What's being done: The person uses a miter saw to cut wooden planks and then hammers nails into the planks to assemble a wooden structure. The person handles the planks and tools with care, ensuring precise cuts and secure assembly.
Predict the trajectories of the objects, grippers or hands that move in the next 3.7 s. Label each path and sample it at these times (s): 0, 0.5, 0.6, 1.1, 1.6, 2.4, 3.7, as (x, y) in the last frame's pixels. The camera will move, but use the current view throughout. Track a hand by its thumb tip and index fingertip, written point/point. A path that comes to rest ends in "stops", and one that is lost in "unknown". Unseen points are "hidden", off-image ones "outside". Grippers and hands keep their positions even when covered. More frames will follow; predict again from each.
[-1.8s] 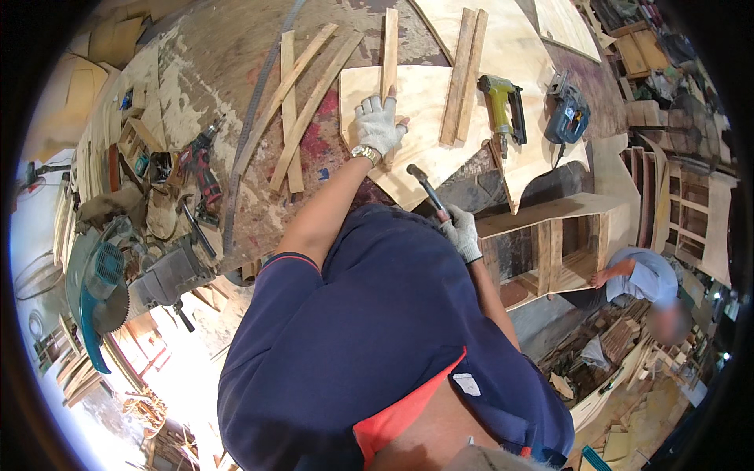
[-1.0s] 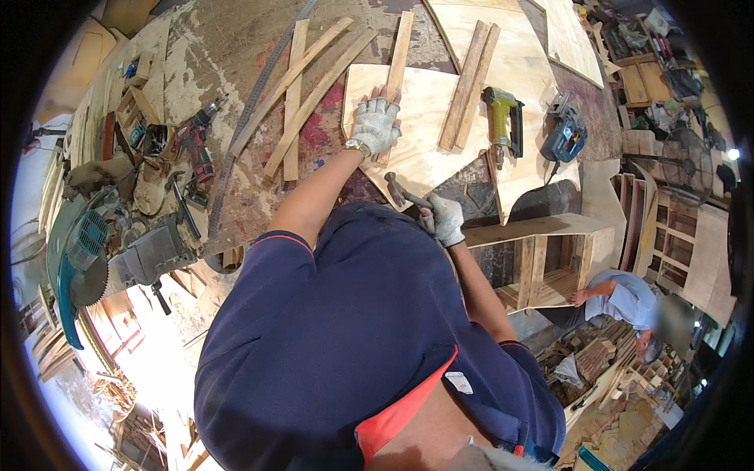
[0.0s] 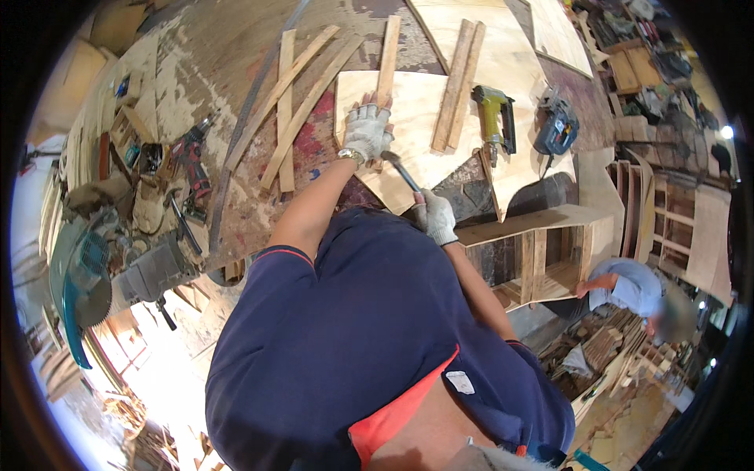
claw hammer: (405, 175) (458, 191) (464, 191) (464, 198) (433, 173) (409, 116) (429, 124)
short wooden strip: (386, 75) (416, 66) (454, 64) (456, 82) stops
brownish wooden strip: (305, 110) (305, 110) (305, 110) (305, 110) (384, 107) (387, 111) (285, 122)
left hand: (389, 128)/(388, 100) (419, 122)/(414, 89) (456, 110)/(443, 75) (341, 112)/(319, 100) (368, 142)/(352, 123) (383, 146)/(361, 119) (303, 123)/(301, 126)
right hand: (414, 192)/(418, 199) (455, 208)/(445, 226) (460, 210)/(448, 230) (460, 212)/(449, 232) (436, 194)/(435, 207) (411, 144)/(414, 152) (429, 146)/(422, 161)

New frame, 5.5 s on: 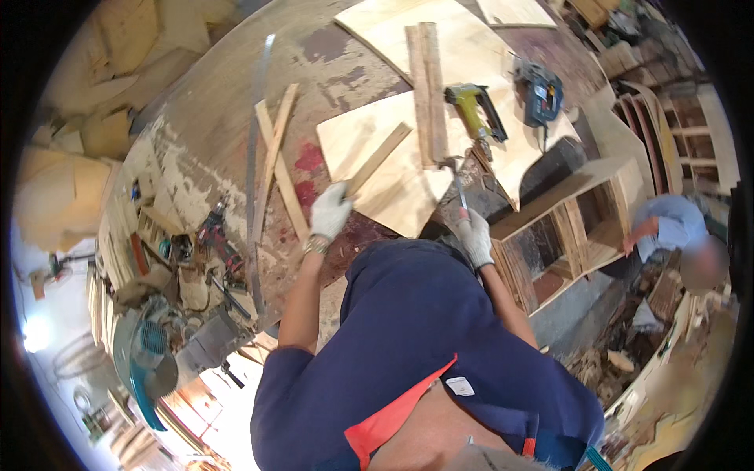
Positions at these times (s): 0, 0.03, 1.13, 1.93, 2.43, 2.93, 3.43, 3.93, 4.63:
claw hammer: (458, 187) (464, 189) (459, 177) (374, 153) (391, 153) (394, 154) (420, 138) (413, 139) (412, 141)
brownish wooden strip: (369, 168) (372, 162) (409, 96) stops
tan wooden strip: (273, 153) (273, 153) (300, 151) (368, 131) (365, 144) (373, 155) (368, 103) (431, 83) (431, 83)
pale flat wooden strip: (280, 172) (280, 172) (280, 172) (280, 172) (280, 172) (280, 172) (280, 172) (280, 172) (332, 164)
left hand: (350, 198)/(340, 192) (359, 191)/(348, 188) (304, 181)/(293, 179) (376, 179)/(344, 163) (361, 185)/(335, 179) (364, 212)/(337, 205) (376, 170)/(359, 168) (362, 153)/(341, 146) (332, 199)/(316, 196)
right hand: (458, 208)/(459, 215) (462, 209)/(462, 217) (460, 201)/(461, 212) (390, 167)/(400, 167) (403, 173)/(413, 175) (408, 176)/(416, 181) (422, 162)/(423, 171) stops

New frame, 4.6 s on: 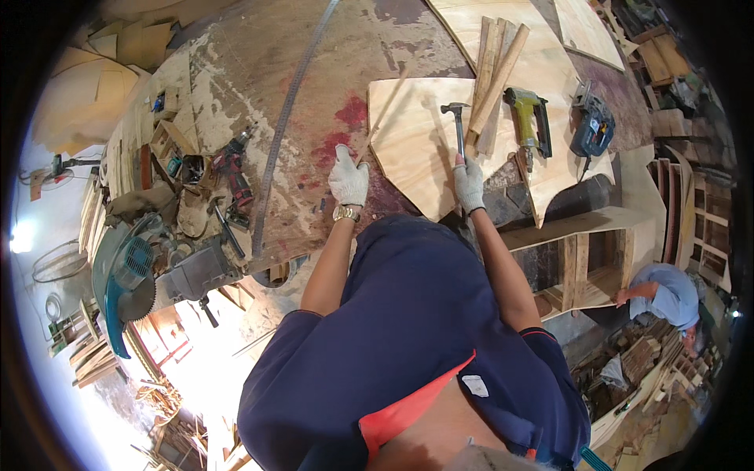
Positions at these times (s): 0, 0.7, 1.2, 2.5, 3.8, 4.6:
claw hammer: (458, 131) (451, 134) (404, 172) (445, 139) (444, 139) (427, 155)
pale flat wooden strip: (375, 127) (410, 133) (411, 127) (383, 184) stops
left hand: (362, 162)/(347, 155) (382, 172)/(358, 160) (381, 174)/(362, 168) (349, 222)/(351, 238) (345, 231)/(346, 244) (341, 227)/(340, 235)
right hand: (458, 154)/(458, 166) (452, 161)/(454, 167) (420, 184)/(428, 177) (455, 166)/(457, 171) (454, 160)/(456, 174) (444, 172)/(450, 185)

